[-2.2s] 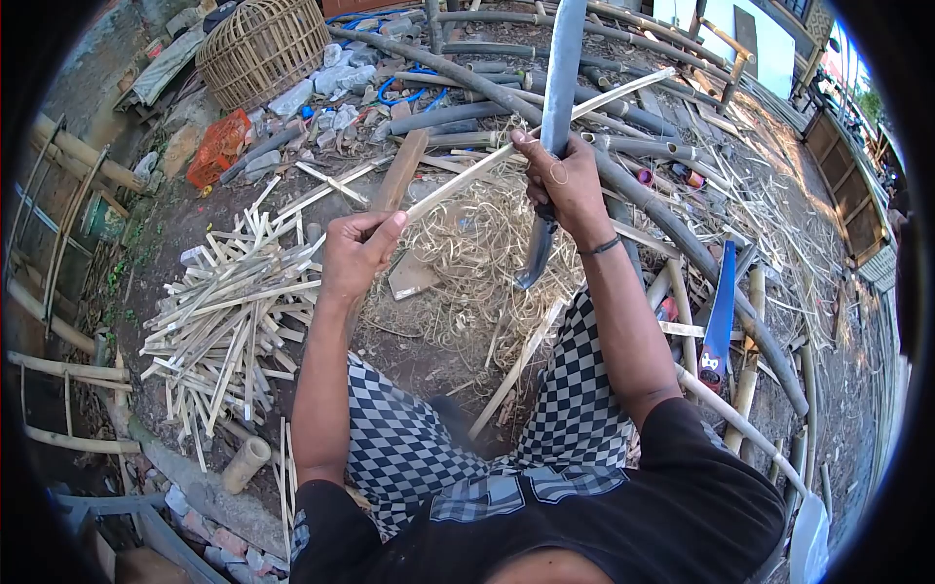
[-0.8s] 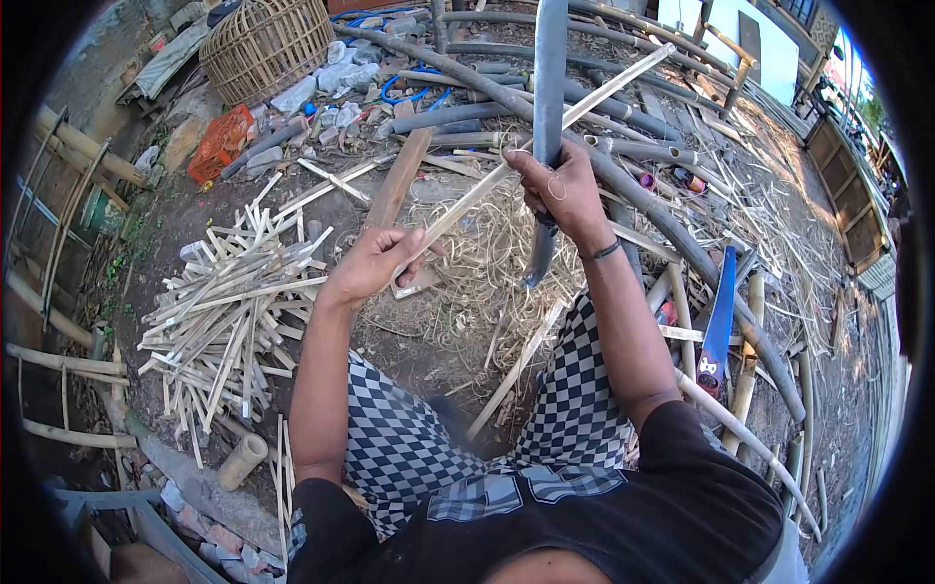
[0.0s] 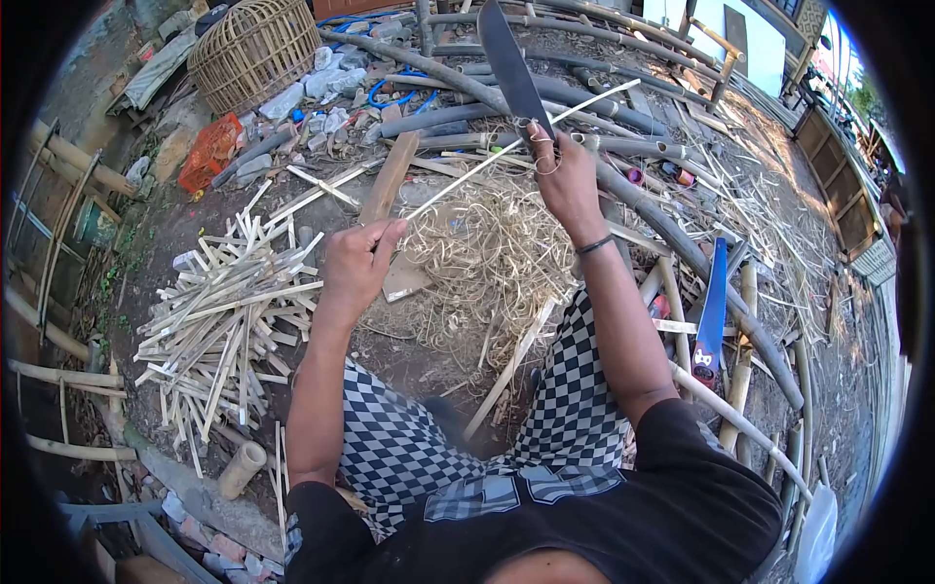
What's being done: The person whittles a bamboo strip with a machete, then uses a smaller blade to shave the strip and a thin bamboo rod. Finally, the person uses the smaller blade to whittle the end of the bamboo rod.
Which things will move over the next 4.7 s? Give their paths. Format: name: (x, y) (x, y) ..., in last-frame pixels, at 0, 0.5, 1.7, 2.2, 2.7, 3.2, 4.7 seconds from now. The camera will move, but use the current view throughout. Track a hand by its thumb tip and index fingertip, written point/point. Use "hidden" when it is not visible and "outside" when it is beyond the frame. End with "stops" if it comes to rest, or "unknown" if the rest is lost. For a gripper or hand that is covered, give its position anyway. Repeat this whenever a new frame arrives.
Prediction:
machete: (532, 114) (555, 94) (498, 123) (503, 130) (496, 127) (487, 134) (442, 172)
thin bamboo strip: (501, 152) (499, 133) (483, 135) (488, 141) (490, 134) (483, 129) (481, 154)
left hand: (402, 223)/(399, 222) (391, 220)/(388, 214) (390, 208)/(385, 203) (391, 211)/(384, 204) (386, 208)/(382, 204) (390, 204)/(383, 202) (417, 209)/(407, 203)
right hand: (531, 120)/(542, 137) (542, 105)/(551, 126) (495, 130)/(512, 151) (481, 142)/(515, 164) (480, 142)/(508, 172) (468, 152)/(492, 182) (426, 189)/(455, 207)

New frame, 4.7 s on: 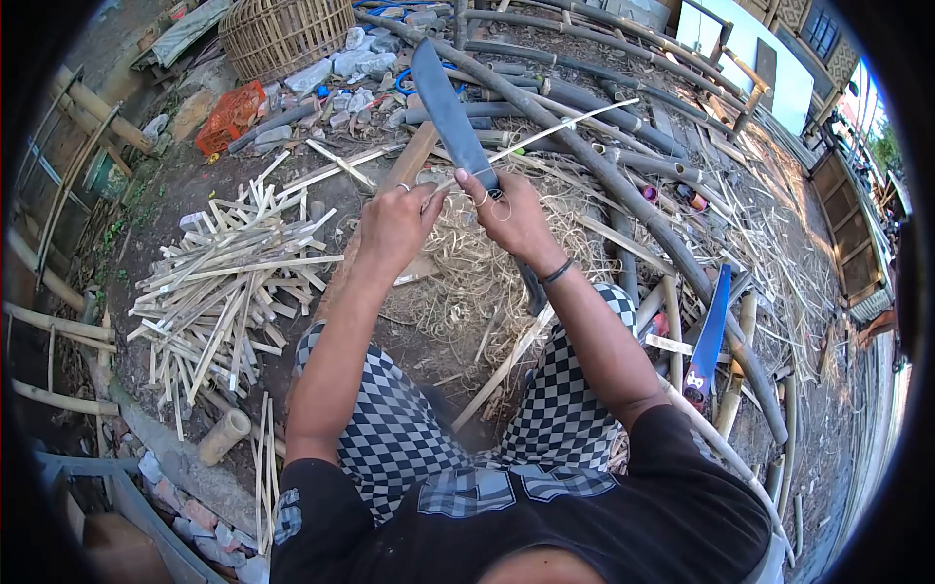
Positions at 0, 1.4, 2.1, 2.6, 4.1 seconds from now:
machete: (472, 161) (479, 159) (573, 144) (541, 73) (474, 102)
thin bamboo strip: (511, 149) (500, 171) (454, 106) (497, 82) (487, 83)
left hand: (441, 193)/(432, 186) (428, 203)/(429, 189) (391, 178)/(392, 170) (398, 179)/(414, 178) (408, 169)/(408, 160)
right hand: (455, 175)/(479, 197) (462, 165)/(474, 194) (570, 118)/(556, 146) (542, 76)/(552, 109) (463, 125)/(482, 143)

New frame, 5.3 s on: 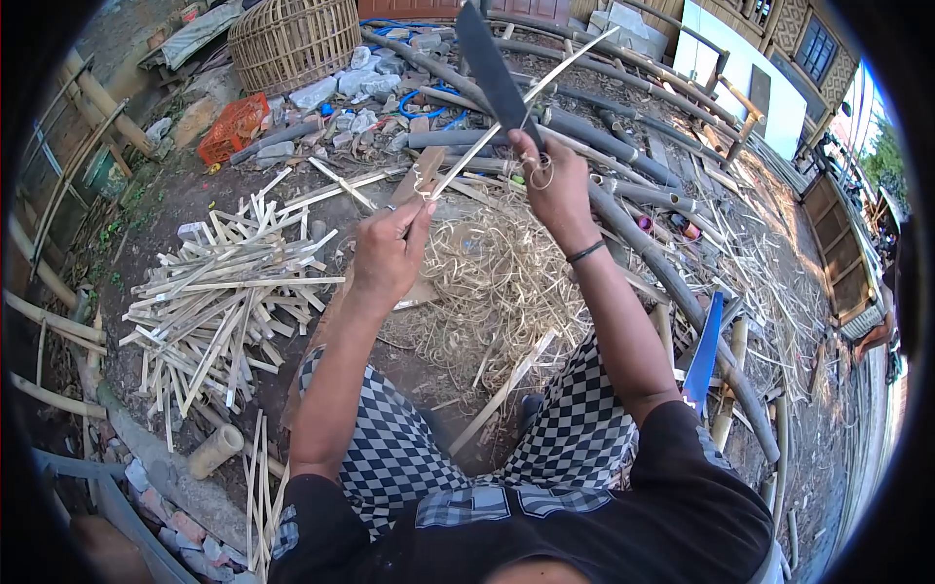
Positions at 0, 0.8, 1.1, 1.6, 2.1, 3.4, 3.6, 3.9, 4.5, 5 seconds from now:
machete: (519, 123) (487, 144) (454, 163) (448, 168) (435, 181) (525, 159) (474, 177) (452, 177) (452, 175) (456, 166)
thin bamboo strip: (501, 121) (505, 137) (508, 127) (512, 123) (491, 133) (489, 157) (479, 153) (473, 151) (483, 153) (484, 132)
left hand: (428, 204)/(427, 191) (428, 207)/(423, 195) (428, 202)/(423, 189) (430, 206)/(425, 190) (421, 213)/(416, 195) (413, 197)/(413, 195) (406, 196)/(403, 195) (400, 192)/(396, 193) (416, 194)/(406, 197) (414, 191)/(404, 194)
right hand: (513, 130)/(522, 148) (489, 156)/(505, 172) (459, 174)/(480, 190) (441, 188)/(475, 207) (435, 196)/(472, 219) (521, 154)/(529, 180) (475, 174)/(489, 196) (457, 176)/(467, 204) (453, 177)/(460, 210) (451, 171)/(464, 199)

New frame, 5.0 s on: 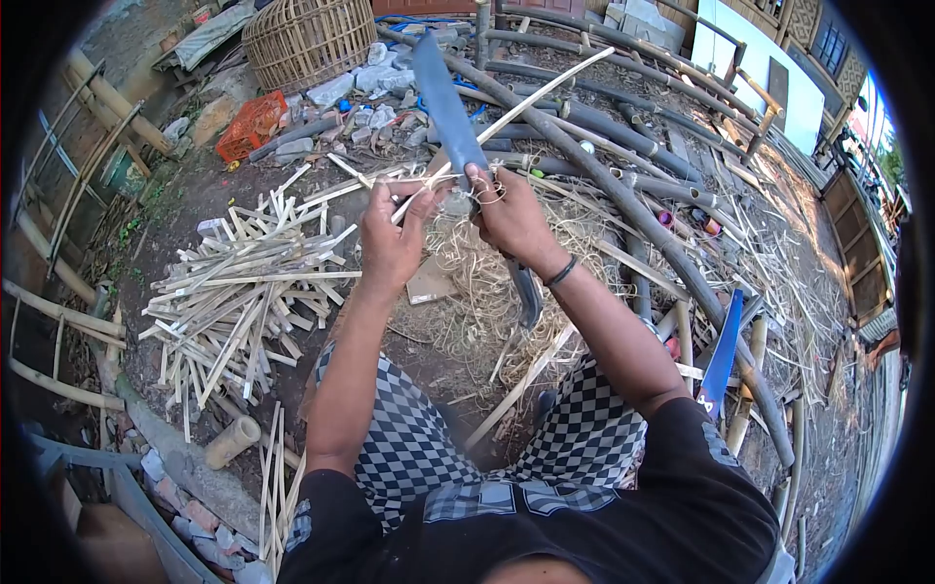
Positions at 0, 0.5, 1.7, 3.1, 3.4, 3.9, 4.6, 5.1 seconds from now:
machete: (469, 161) (504, 157) (435, 190) (425, 244) (423, 255) (424, 263) (448, 292) (433, 280)
thin bamboo strip: (497, 126) (511, 141) (493, 90) (395, 203) (388, 196) (384, 205) (363, 202) (369, 208)
left hand: (428, 186)/(417, 189) (435, 197)/(441, 186) (390, 144)/(372, 134) (405, 221)/(401, 214) (403, 213)/(397, 208) (394, 215)/(388, 212) (385, 221)/(376, 211) (392, 229)/(379, 223)
right hand: (464, 165)/(478, 194) (484, 151)/(494, 163) (452, 219)/(452, 196) (428, 255)/(432, 242) (424, 261)/(431, 256) (424, 271)/(430, 264) (450, 297)/(453, 292) (433, 279)/(439, 274)

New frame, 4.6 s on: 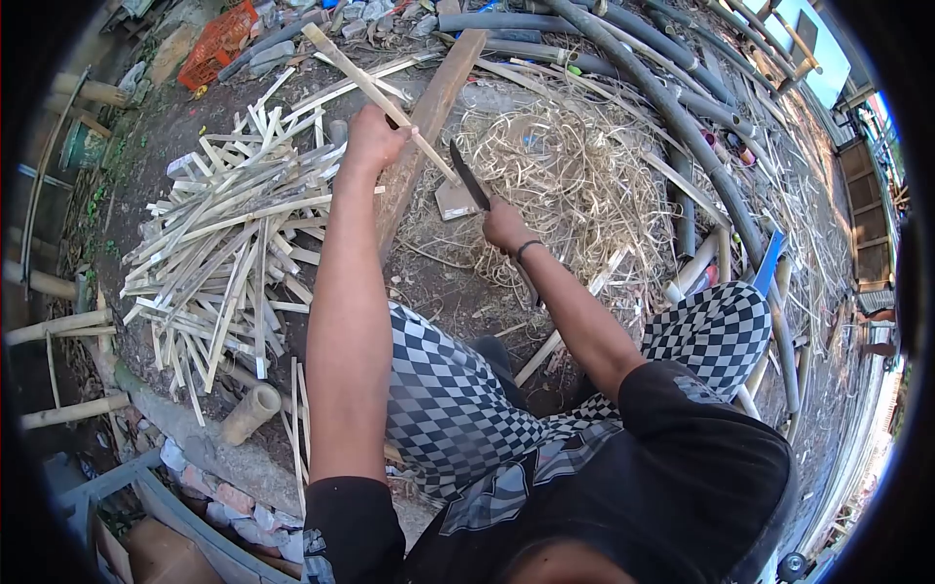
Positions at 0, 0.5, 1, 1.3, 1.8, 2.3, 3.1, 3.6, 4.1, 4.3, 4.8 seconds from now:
machete: (485, 206) (469, 192) (466, 183) (482, 209) (446, 174) (458, 198) (461, 200) (441, 172) (454, 177) (464, 179) (465, 187)
thin bamboo strip: (380, 101) (390, 108) (376, 109) (376, 116) (379, 112) (370, 124) (370, 127) (373, 119) (364, 127) (357, 118) (360, 111)
left hand: (412, 124)/(398, 111) (424, 135)/(407, 127) (413, 132)/(395, 126) (411, 137)/(395, 130) (417, 143)/(401, 136) (411, 146)/(396, 138) (413, 142)/(393, 135) (422, 132)/(400, 131) (409, 131)/(392, 129) (413, 132)/(396, 128) (417, 128)/(399, 127)
right hand: (489, 213)/(490, 206) (468, 192)/(474, 185) (476, 189)/(476, 180) (491, 222)/(491, 211) (459, 195)/(458, 181) (467, 216)/(467, 202) (470, 223)/(469, 210) (457, 206)/(456, 185) (462, 201)/(462, 187) (476, 197)/(473, 181) (478, 207)/(476, 195)

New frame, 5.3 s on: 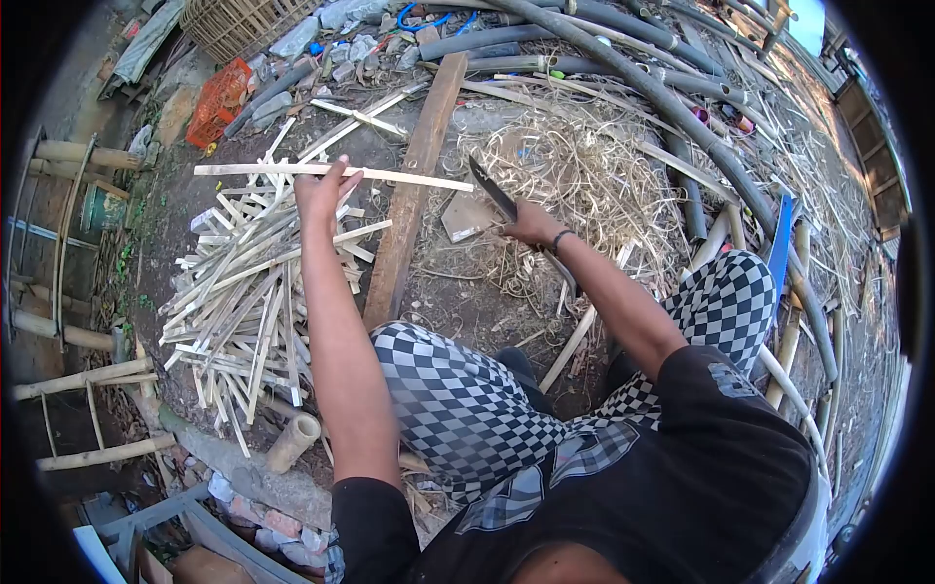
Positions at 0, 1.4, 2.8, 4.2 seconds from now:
machete: (517, 218) (605, 80) (581, 106) (549, 117)
thin bamboo strip: (333, 171) (393, 113) (338, 34) (405, 23)
left hand: (346, 154)/(336, 156) (307, 104)/(314, 104) (491, 88)/(501, 81) (496, 94)/(501, 100)
right hand: (500, 228)/(516, 204) (585, 94)/(607, 118) (558, 117)/(570, 139) (542, 145)/(564, 163)

